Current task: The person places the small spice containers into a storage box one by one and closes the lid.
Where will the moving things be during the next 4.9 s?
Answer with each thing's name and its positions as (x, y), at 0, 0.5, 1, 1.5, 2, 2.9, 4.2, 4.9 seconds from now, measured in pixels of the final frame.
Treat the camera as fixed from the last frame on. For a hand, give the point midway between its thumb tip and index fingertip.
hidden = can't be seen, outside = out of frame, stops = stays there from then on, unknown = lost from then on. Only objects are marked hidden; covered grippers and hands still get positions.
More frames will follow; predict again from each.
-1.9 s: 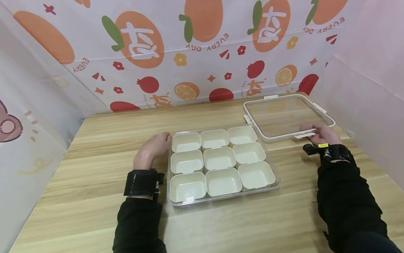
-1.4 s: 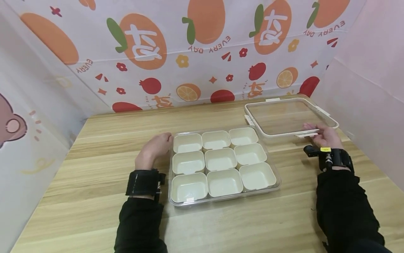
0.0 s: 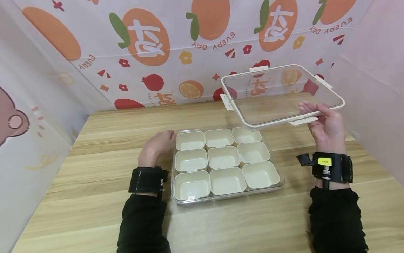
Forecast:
clear lid with white rim and latches: (281, 95) (265, 95) (247, 101) (232, 104) (232, 104) (236, 119) (225, 145) (226, 154)
left hand: (164, 136) (161, 116) (172, 106) (173, 106) (174, 110) (170, 121) (165, 137) (169, 145)
right hand: (311, 105) (299, 100) (282, 102) (269, 104) unknown

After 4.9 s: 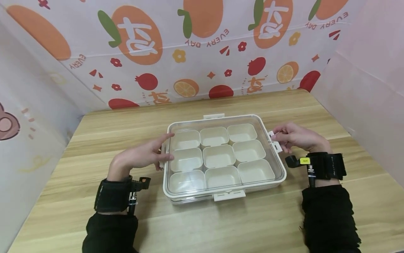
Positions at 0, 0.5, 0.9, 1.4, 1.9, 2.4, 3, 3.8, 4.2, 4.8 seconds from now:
clear storage box with nine white cups: (220, 162) (220, 162) (220, 162) (220, 162) (220, 153) stops
right hand: (262, 141) (260, 145) (259, 145) (259, 145) (258, 137) (256, 134) (257, 135) (250, 143) stops

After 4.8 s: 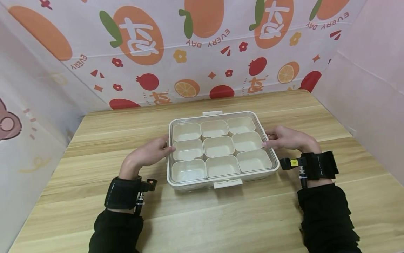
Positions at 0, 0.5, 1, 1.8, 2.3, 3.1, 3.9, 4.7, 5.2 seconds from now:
clear lid with white rim and latches: (220, 146) (220, 147) (220, 147) (220, 148) (219, 148) (212, 139) stops
clear storage box with nine white cups: (220, 152) (220, 152) (220, 152) (220, 152) (220, 152) (212, 143) stops
left hand: (164, 144) (161, 138) (215, 174) (222, 188) (221, 186) (190, 152) (183, 145) (175, 137) unknown
right hand: (250, 142) (253, 135) (237, 121) (230, 125) (229, 125) (242, 153) (235, 169) (233, 129) (231, 133)

